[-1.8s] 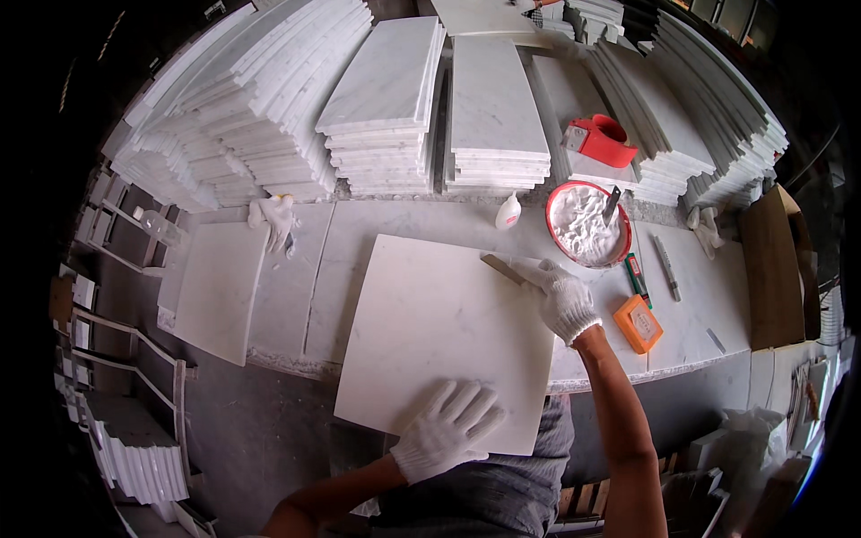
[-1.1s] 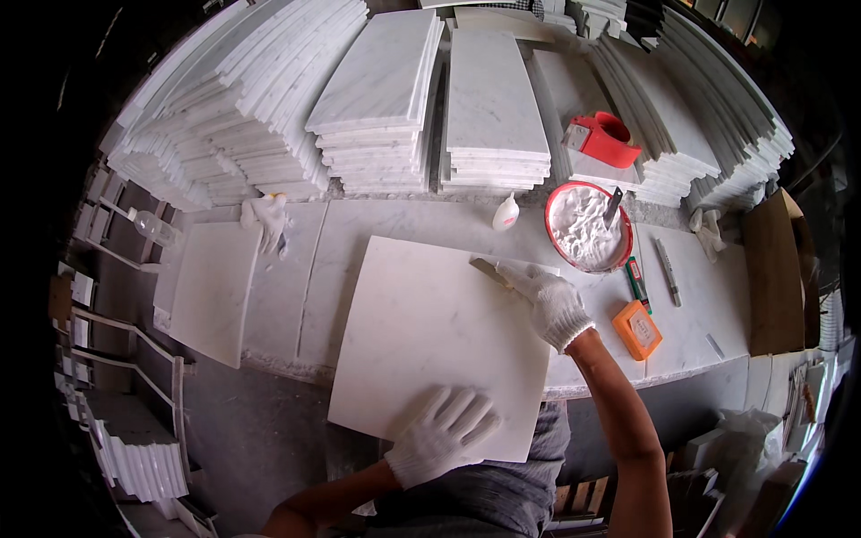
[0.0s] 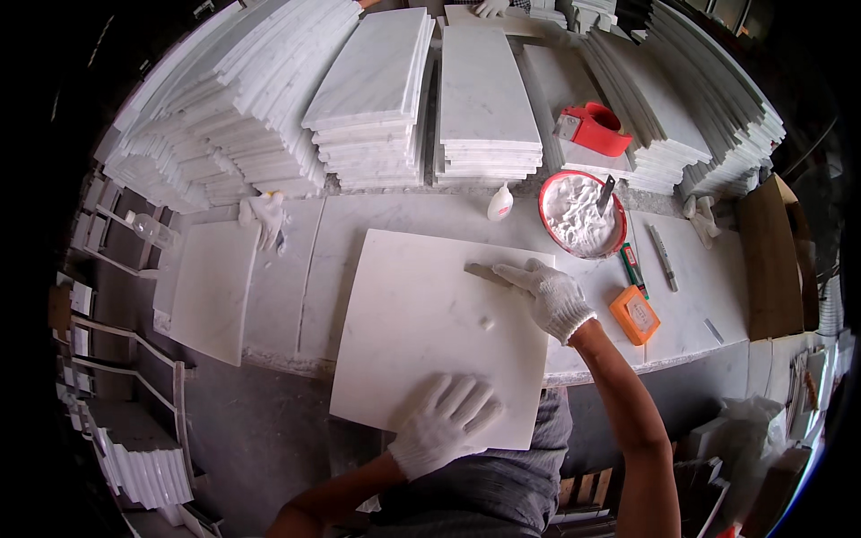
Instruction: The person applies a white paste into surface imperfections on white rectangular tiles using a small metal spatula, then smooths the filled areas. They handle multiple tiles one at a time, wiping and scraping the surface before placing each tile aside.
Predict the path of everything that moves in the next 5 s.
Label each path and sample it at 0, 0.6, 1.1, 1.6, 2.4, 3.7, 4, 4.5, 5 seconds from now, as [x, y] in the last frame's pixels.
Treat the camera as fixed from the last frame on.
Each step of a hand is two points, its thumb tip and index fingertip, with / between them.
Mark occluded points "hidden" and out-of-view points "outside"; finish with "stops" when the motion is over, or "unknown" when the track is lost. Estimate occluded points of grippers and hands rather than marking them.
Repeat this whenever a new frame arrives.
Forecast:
small metal scraper blade: [486, 274] [594, 279] [625, 337] [647, 385] hidden [552, 388] [551, 391] [514, 396] [503, 385]
left hand: [486, 448]/[499, 404] [507, 462]/[527, 412] [442, 270]/[421, 226] [534, 382]/[538, 333] [500, 426]/[505, 407] [521, 312]/[518, 275] [479, 365]/[478, 337] [448, 387]/[440, 351] [448, 387]/[440, 352]
right hand: [524, 286]/[505, 265] [591, 313]/[590, 287] [619, 409]/[608, 402] [638, 404]/[636, 385] [610, 396]/[602, 390] [564, 396]/[555, 390] [557, 402]/[549, 396] [523, 404]/[522, 388] [521, 397]/[520, 379]

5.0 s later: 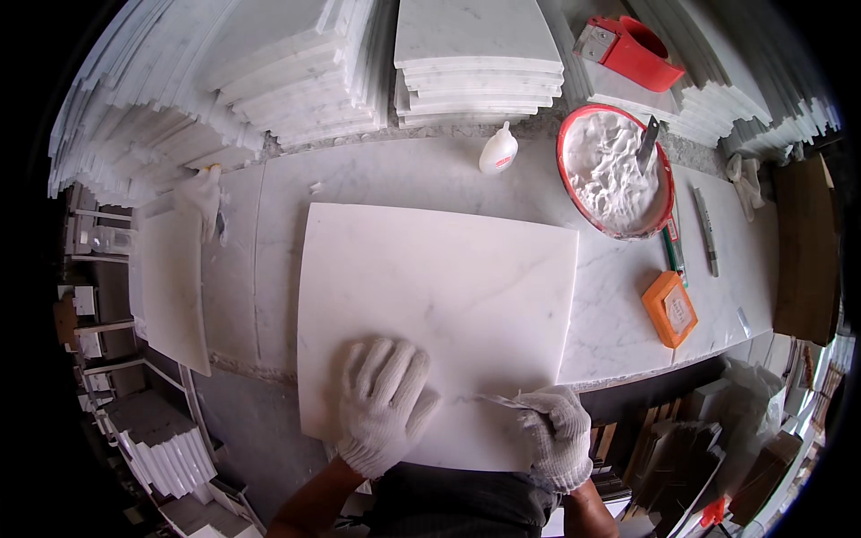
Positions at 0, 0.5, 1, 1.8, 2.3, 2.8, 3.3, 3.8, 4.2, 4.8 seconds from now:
small metal scraper blade: [500, 401] [527, 377] [558, 455] [498, 483] [493, 487] [485, 449] [479, 450] [459, 423] [493, 395] [522, 396]
left hand: [434, 399]/[420, 359] [443, 398]/[439, 366] [523, 507]/[517, 485] [481, 501]/[480, 491] [445, 506]/[434, 505] [455, 501]/[454, 482] [485, 489]/[483, 471] [463, 445]/[470, 433] [493, 433]/[491, 410] [500, 421]/[493, 397]
right hand: [522, 415]/[522, 396] [543, 399]/[537, 393] [551, 487]/[560, 440] [502, 495]/[494, 484] [507, 495]/[502, 487] [493, 485]/[496, 444] [481, 482]/[488, 443] [531, 453]/[532, 441] [539, 436]/[542, 431] [507, 433]/[505, 417]

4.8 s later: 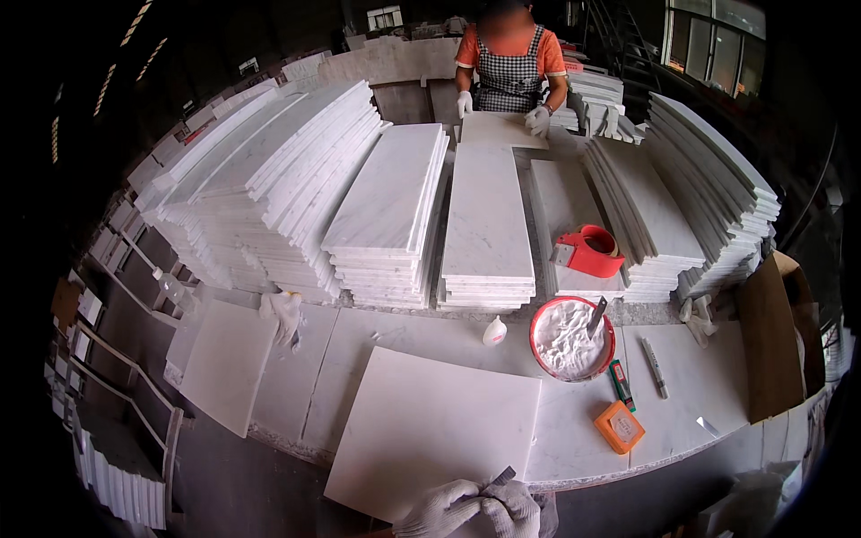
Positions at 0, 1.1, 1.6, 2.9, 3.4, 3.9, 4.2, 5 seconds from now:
white square marble tile: [437, 437] [437, 437] [440, 439] [378, 417] [378, 416] [378, 416] [378, 419] [394, 442]
small metal scraper blade: [499, 480] hidden hidden [462, 419] [518, 460] [461, 492] [448, 496] [479, 486]
left hand: [483, 505]/[479, 489] [407, 477]/[406, 462] [337, 478]/[324, 469] [295, 466]/[310, 454] [302, 467]/[274, 449] [312, 460]/[291, 441] [310, 461]/[294, 446] [303, 484]/[303, 487]
right hand: [486, 495]/[484, 481] [522, 471]/[534, 444] [520, 473]/[531, 454] [459, 425]/[458, 415] [503, 473]/[499, 460] [458, 509]/[456, 508] [446, 515]/[443, 511] [475, 498]/[472, 499]

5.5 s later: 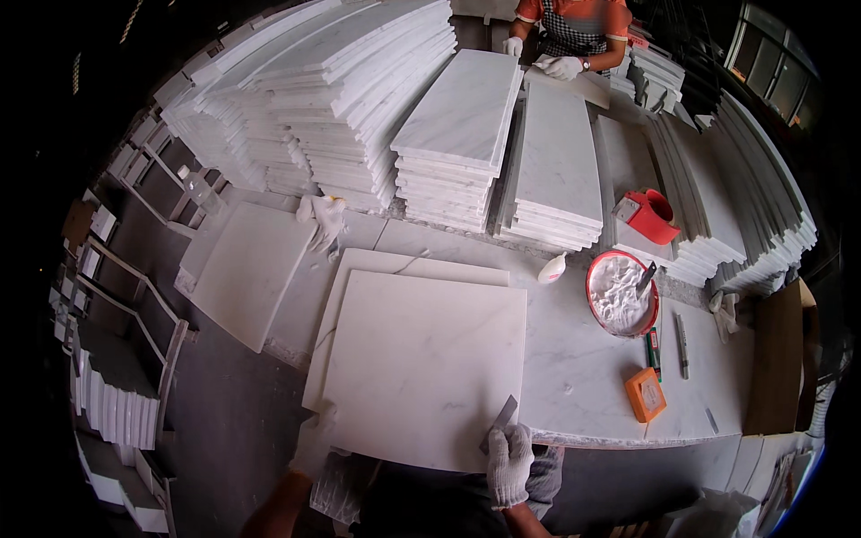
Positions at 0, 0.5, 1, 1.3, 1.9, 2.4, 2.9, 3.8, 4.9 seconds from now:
white square marble tile: [426, 369] [431, 375] [437, 386] [437, 387] [430, 388] [432, 384] [438, 378] [467, 404] [537, 458]
small metal scraper blade: [500, 421] [521, 418] [522, 434] [524, 434] [529, 432] [532, 376] [537, 367] [576, 423] [628, 495]
left hand: [331, 406]/[346, 422] [338, 420]/[354, 437] [350, 428]/[363, 439] [353, 426]/[359, 430] [348, 423]/[356, 432] [350, 420]/[356, 425] [352, 431]/[349, 428] [364, 364]/[366, 360] [445, 408]/[449, 406]
right hand: [495, 435]/[495, 437] [514, 430]/[510, 435] [518, 442]/[513, 451] [519, 444]/[514, 453] [524, 443]/[523, 445] [526, 390]/[519, 390] [530, 376]/[522, 383] [564, 429]/[556, 432] [615, 495]/[604, 493]

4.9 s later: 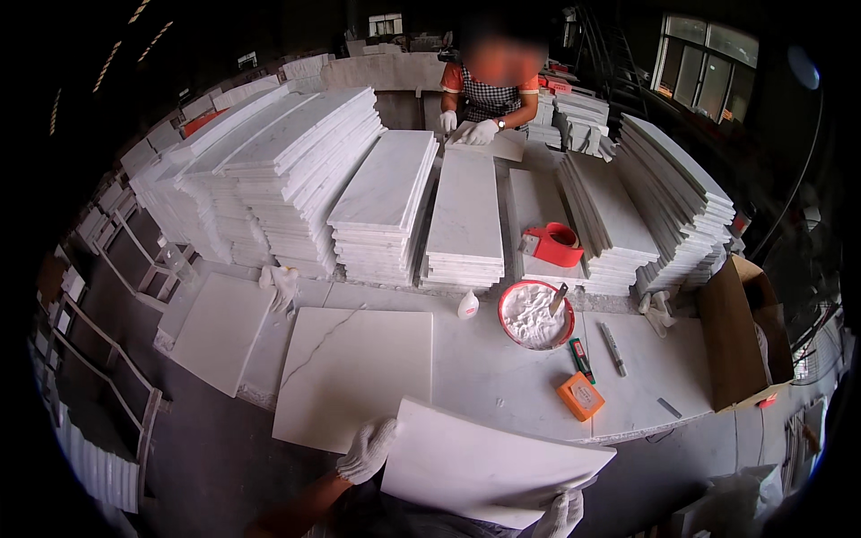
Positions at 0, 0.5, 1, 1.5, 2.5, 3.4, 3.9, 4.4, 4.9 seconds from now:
white square marble tile: [487, 467] [489, 487] [492, 489] [486, 494] [480, 486] [484, 475] stops
marble tile with dark vein: [357, 374] [358, 372] [358, 373] [361, 369] [365, 366] [355, 359] [356, 367] [342, 379] [339, 373]
small metal scraper blade: [581, 484] hidden hidden hidden [576, 510] [566, 500] hidden hidden hidden
left hand: [393, 427]/[396, 426] [433, 441]/[434, 435] [421, 450]/[422, 449] [401, 459]/[401, 456] [428, 425]/[435, 409] [433, 408]/[435, 386] [434, 342]/[423, 337] [403, 328]/[393, 323] [416, 407]/[415, 383]
right hand: [566, 486]/[557, 486] [559, 511]/[556, 518] [563, 512]/[559, 518] [559, 517]/[552, 522] [568, 515]/[554, 516] [562, 496]/[555, 508] [564, 499]/[558, 500] [563, 485]/[557, 488] [558, 497]/[552, 499]

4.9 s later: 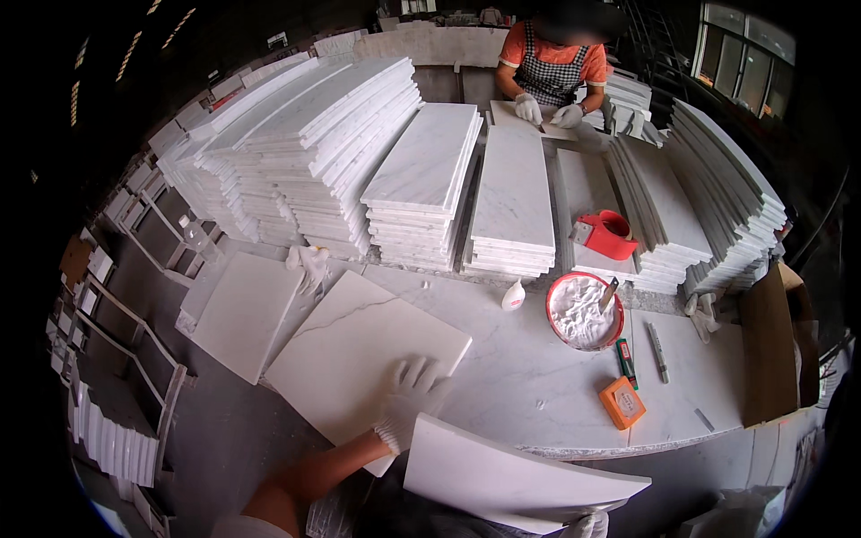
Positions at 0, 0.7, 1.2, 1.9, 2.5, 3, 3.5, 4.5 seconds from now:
white square marble tile: [514, 482] [500, 483] [525, 456] [524, 445] [517, 435] [511, 432] [513, 432] [523, 437]
small metal scraper blade: hidden hidden [615, 487] [632, 423] [678, 398] [679, 428] [656, 412] [653, 401]
orange plastic box: [622, 402] [622, 402] [622, 402] [622, 402] [642, 398] [641, 397] [665, 380] [665, 380]
left hand: [448, 405]/[449, 379] [388, 419]/[409, 405] [417, 387]/[437, 385] [419, 389]/[435, 386] [442, 378]/[448, 384] [437, 372]/[444, 379] [437, 369]/[445, 376] [469, 387]/[463, 390]
right hand: [586, 511]/[580, 512] [590, 515]/[575, 509] [603, 496]/[588, 496] [644, 426]/[632, 426] [669, 408]/[660, 408] [664, 434]/[662, 427] [641, 423]/[635, 419] [642, 411]/[639, 413]

